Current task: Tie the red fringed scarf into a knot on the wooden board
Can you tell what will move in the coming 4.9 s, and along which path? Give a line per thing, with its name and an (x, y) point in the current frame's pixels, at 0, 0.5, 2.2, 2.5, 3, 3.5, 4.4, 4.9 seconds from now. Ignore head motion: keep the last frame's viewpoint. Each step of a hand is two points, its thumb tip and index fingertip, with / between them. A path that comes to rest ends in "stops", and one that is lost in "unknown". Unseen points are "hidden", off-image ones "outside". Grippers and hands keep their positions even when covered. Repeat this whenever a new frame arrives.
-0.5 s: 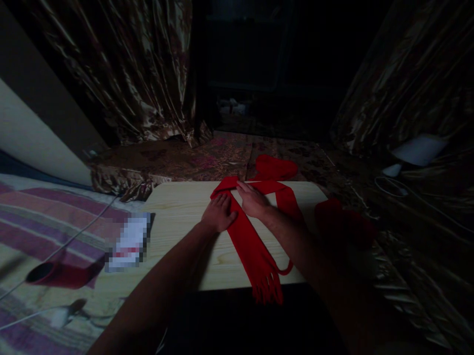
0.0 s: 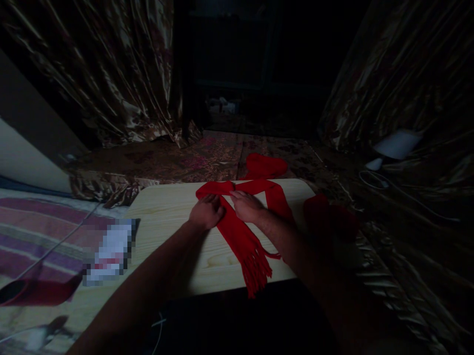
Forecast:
red fringed scarf: (243, 187) (241, 190) (244, 187) (243, 187) (242, 192) (244, 194) stops
left hand: (222, 206)/(220, 196) (214, 205)/(212, 198) (213, 205)/(210, 195) (213, 205)/(212, 195) (230, 236)/(231, 219) (227, 252)/(240, 231) (235, 248)/(242, 236) (223, 215)/(224, 219)
right hand: (237, 209)/(229, 197) (258, 192)/(254, 186) (284, 189)/(284, 181) (284, 191)/(283, 185) (244, 249)/(240, 233) (286, 256)/(285, 242) (286, 256)/(283, 256) (253, 265)/(246, 258)

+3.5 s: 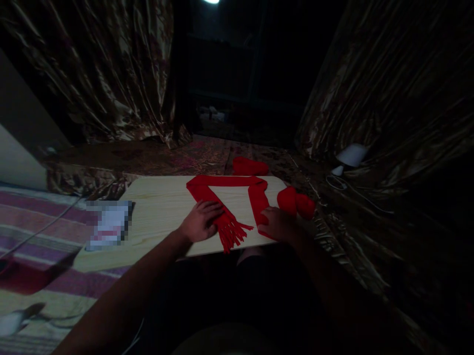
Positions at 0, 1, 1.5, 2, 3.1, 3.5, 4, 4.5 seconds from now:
red fringed scarf: (228, 181) (228, 183) (229, 183) (233, 200) (225, 207) (224, 208) (229, 205) (223, 212)
left hand: (213, 227)/(224, 211) (219, 225)/(226, 216) (211, 198)/(211, 202) (220, 192)/(218, 193) (205, 216)/(200, 219) (203, 213)/(198, 212) (217, 208)/(221, 212) (216, 192)/(222, 206)
right hand: (259, 229)/(260, 219) (260, 227)/(257, 228) (234, 234)/(229, 231) (193, 235)/(191, 223) (225, 206)/(228, 203) (232, 214)/(236, 208) (216, 235)/(215, 225) (217, 208)/(214, 214)

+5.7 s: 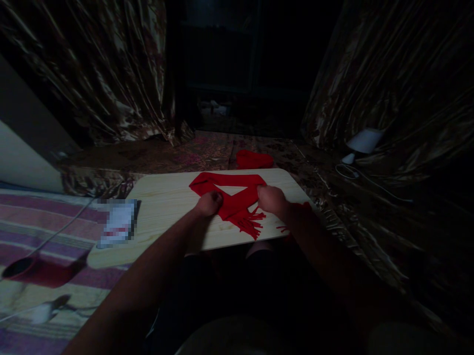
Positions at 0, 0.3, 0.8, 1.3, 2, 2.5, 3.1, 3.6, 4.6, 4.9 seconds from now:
right hand: (261, 199)/(260, 197) (245, 213)/(247, 212) unknown

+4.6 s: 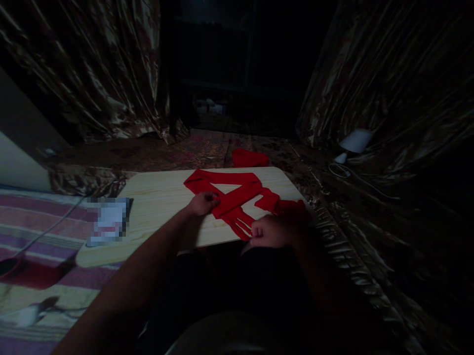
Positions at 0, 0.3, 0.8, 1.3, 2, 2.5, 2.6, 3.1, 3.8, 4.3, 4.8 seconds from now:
left hand: (220, 202)/(217, 202) (221, 201)/(219, 204) (220, 201)/(218, 202) (220, 205)/(220, 194) (230, 217)/(239, 205) (230, 210)/(239, 203) (230, 210)/(236, 203) (231, 193)/(225, 201) (231, 193)/(226, 205) (240, 208)/(233, 206) (232, 212)/(230, 208)
right hand: (252, 240)/(256, 238) (262, 199)/(270, 186) (277, 187)/(274, 189) (250, 207)/(246, 202) (254, 202)/(254, 200) (255, 202)/(253, 201) (255, 203)/(253, 200) (268, 201)/(264, 198) (237, 200)/(238, 197) (234, 195)/(239, 202) (260, 207)/(255, 207)

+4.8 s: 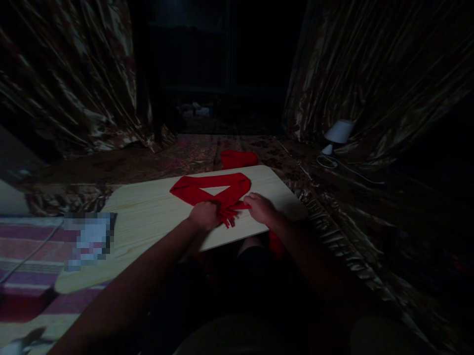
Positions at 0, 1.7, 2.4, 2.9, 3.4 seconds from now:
red fringed scarf: (221, 200) (213, 193) stops
left hand: (222, 215)/(220, 211) (211, 188)/(214, 191) stops
right hand: (249, 206)/(245, 207) (224, 195)/(221, 192) (216, 176)/(229, 186) (240, 203)/(238, 198) (215, 211)/(217, 211)

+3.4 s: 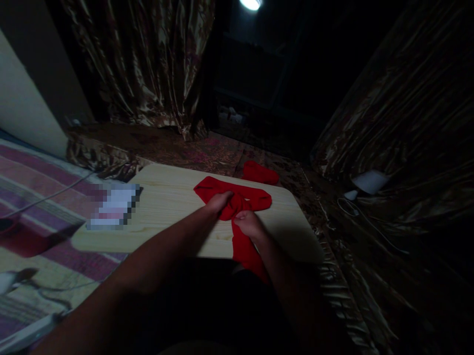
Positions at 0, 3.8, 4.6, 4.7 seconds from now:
red fringed scarf: (237, 202) (224, 209) (218, 207) (219, 207)
left hand: (232, 193)/(233, 199) (216, 201)/(215, 199) (178, 227)/(179, 225) (171, 229)/(175, 224)
right hand: (232, 220)/(234, 221) (245, 197)/(245, 188) (222, 215)/(219, 204) (222, 215)/(219, 204)

